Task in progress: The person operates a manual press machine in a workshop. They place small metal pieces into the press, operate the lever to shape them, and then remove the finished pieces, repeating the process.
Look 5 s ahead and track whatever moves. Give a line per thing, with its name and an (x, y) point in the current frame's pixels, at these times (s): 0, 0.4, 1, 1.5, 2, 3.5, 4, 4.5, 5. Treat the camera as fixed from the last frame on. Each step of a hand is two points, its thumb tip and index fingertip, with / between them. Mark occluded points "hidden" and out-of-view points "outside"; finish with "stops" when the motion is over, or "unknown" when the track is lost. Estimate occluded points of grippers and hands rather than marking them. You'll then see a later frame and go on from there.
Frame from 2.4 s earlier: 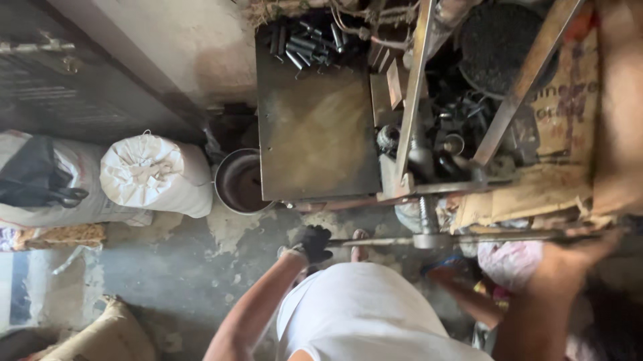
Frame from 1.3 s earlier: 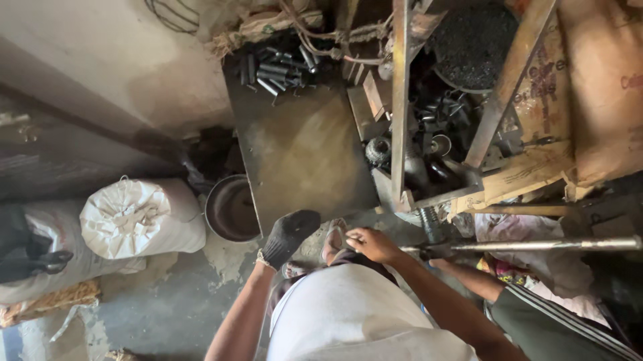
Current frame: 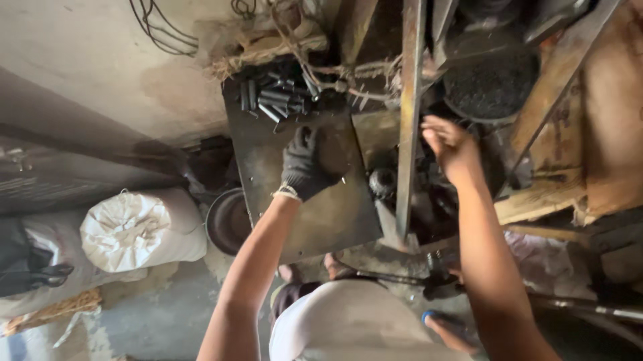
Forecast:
square metal mold block: (330, 155) (292, 195) (298, 201) (296, 200) (296, 200) (296, 200) (296, 200) (300, 209) (282, 220)
mold plate with guide rods: hidden (271, 185) (278, 191) (281, 185) (281, 185) (281, 185) (281, 185) (280, 203) (263, 221)
small metal mold end plate: hidden (315, 203) (317, 207) (335, 224) hidden hidden hidden (372, 133) (372, 133)
left hand: (344, 173)/(320, 124) (291, 197)/(257, 176) (285, 193)/(265, 177) (285, 207)/(271, 195) (340, 213)/(347, 198) (273, 147)/(280, 139) (226, 171)/(227, 161) (289, 203)/(282, 179) (290, 234)/(276, 196)
right hand: (428, 136)/(428, 125) (313, 233)/(326, 203) (298, 218)/(318, 195) (319, 241)/(344, 211) (404, 244)/(409, 235) (413, 219)/(419, 216) (416, 220)/(421, 217) (341, 242)/(345, 226) (303, 220)/(296, 193)

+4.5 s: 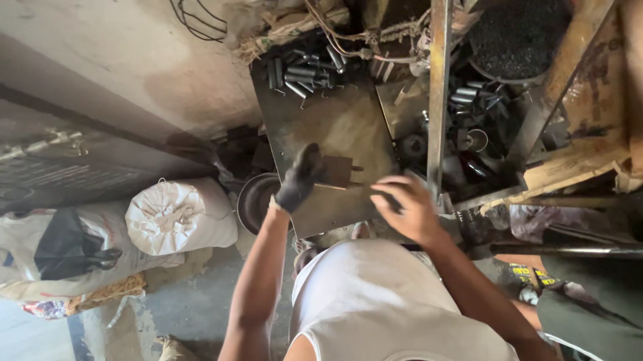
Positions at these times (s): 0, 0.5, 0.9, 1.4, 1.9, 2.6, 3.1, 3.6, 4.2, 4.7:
square metal mold block: (336, 171) (320, 181) (370, 186) (370, 184) (386, 182) (350, 181) (312, 168) (353, 203) (348, 179) (363, 171)
mold plate with guide rods: (315, 168) (303, 182) (353, 181) (356, 181) (367, 183) (330, 179) (295, 149) (298, 163) (296, 141) (296, 141)
left hand: (322, 171)/(314, 148) (326, 198)/(310, 162) (361, 200)/(372, 162) (363, 196)/(369, 168) (374, 199)/(380, 162) (343, 183)/(343, 147) (302, 131)/(292, 138) (298, 127)/(287, 132) (315, 132)/(311, 121) (360, 164)/(353, 159)
right hand: (380, 199)/(383, 182) (336, 187)/(328, 160) (347, 198)/(365, 162) (349, 196)/(366, 165) (362, 196)/(377, 165) (339, 195)/(349, 167) (312, 182)/(319, 151) (351, 222)/(360, 184) (365, 170)/(348, 159) (366, 187)/(363, 194)

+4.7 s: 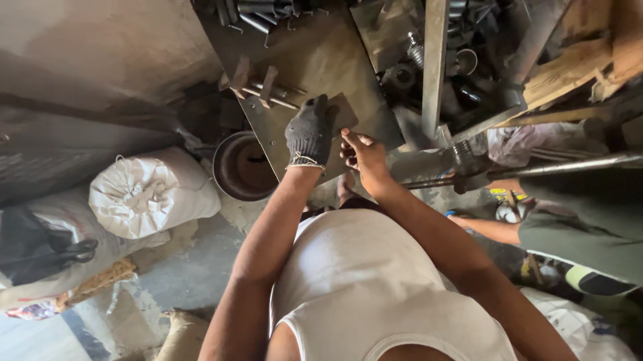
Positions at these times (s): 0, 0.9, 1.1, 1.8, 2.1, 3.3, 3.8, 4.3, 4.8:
square metal mold block: (340, 113) (347, 117) (347, 116) (342, 119) (328, 120) stops
mold plate with guide rods: (261, 88) (261, 88) (261, 88) (261, 88) (261, 88) (261, 88) (261, 88) (261, 88) (257, 101)
black molded cylinder with wire hook: hidden (345, 141) (347, 139) (351, 147) (352, 145) (344, 166) hidden hidden hidden
left hand: (335, 107)/(327, 101) (342, 108)/(335, 105) (342, 108)/(334, 104) (332, 117)/(323, 106) (321, 131)/(314, 119) (353, 169)/(344, 151) (324, 133)/(317, 122) outside (236, 77)/(223, 68)
right hand: (346, 132)/(344, 140) (351, 138)/(350, 137) (350, 138)/(349, 140) (371, 158)/(370, 155) (347, 150)/(351, 146) (343, 166)/(340, 148) (353, 158)/(345, 128) (436, 154)/(432, 143) (372, 153)/(346, 139)

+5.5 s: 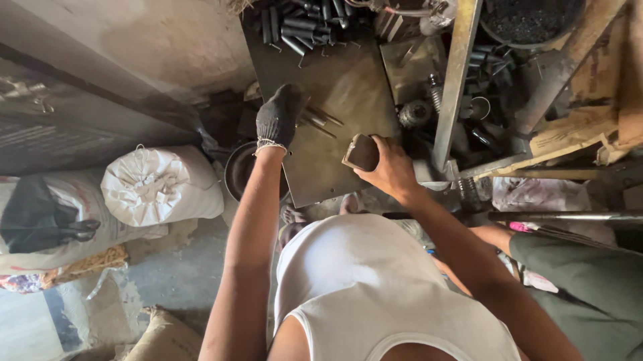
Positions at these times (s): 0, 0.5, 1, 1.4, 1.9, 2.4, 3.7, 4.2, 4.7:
square metal mold block: (362, 153) (329, 125) (336, 126) (336, 126) (336, 126) (336, 126) (361, 117) (424, 70) (417, 60)
mold plate with guide rods: (306, 113) (307, 117) (316, 112) (315, 119) (315, 119) (315, 119) (343, 105) (403, 53) hidden
small metal mold end plate: (410, 52) (410, 52) (410, 52) (410, 52) (398, 89) (367, 162) hidden hidden hidden
left hand: (302, 94)/(293, 87) (318, 109)/(319, 106) (303, 96)/(308, 99) (411, 80)/(405, 60) (401, 105)/(396, 83) (344, 152)/(345, 145) (370, 134)/(336, 93) (435, 84)/(394, 52) (423, 81)/(402, 31)
right hand: (356, 170)/(375, 136) (324, 142)/(343, 117) (373, 157)/(393, 114) (498, 196)/(501, 187) (452, 213)/(449, 195) (373, 154)/(368, 155) (476, 141)/(490, 128) (479, 137)/(489, 125) (455, 51)/(456, 37)

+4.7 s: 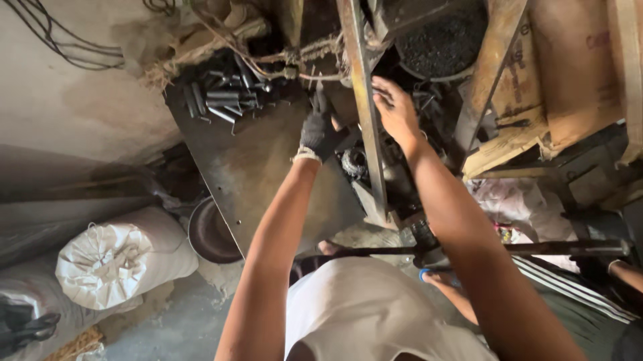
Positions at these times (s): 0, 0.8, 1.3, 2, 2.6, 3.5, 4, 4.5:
long steel screw handle bar: (432, 253) (432, 253) (432, 253) (405, 232) (426, 239) (409, 235) (399, 241) (412, 247)
square metal mold block: (342, 108) (342, 100) (354, 90) (360, 106) stops
left hand: (351, 128)/(320, 86) (357, 118)/(336, 100) (351, 133)/(336, 104) (300, 252)/(289, 236) (356, 310)/(340, 307) (355, 302)/(349, 302) (364, 312)/(343, 312) (379, 317)/(359, 321)
right hand: (375, 96)/(373, 82) (389, 65)/(386, 66) (463, 231)/(473, 217) (391, 261)/(384, 254) (514, 201)/(501, 192) (539, 134)/(535, 134) (483, 100)/(483, 86) (480, 85)/(477, 76)

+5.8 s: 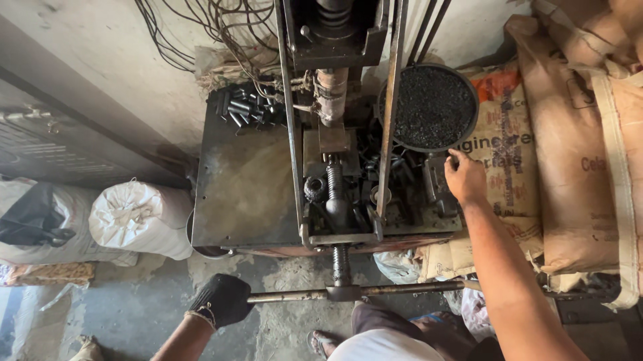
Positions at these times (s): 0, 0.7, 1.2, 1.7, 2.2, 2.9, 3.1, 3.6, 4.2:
long steel screw handle bar: (344, 293) (344, 292) (345, 293) (345, 292) (346, 294) (343, 279) (342, 279) (340, 273) (346, 284)
left hand: (250, 304)/(239, 301) (252, 301)/(241, 299) (254, 304)/(242, 301) (253, 299)/(243, 297) (248, 298)/(244, 296) (254, 283)/(245, 283) (253, 283)/(245, 280) (256, 280)/(248, 278) (257, 285)/(248, 286)
right hand: (448, 158)/(450, 151) (449, 158)/(450, 151) (449, 157)/(450, 151) (453, 157)/(453, 152) (470, 156)/(467, 147) (459, 190)/(459, 187) (464, 194)/(463, 188) (463, 192)/(459, 189) (474, 207)/(465, 202)

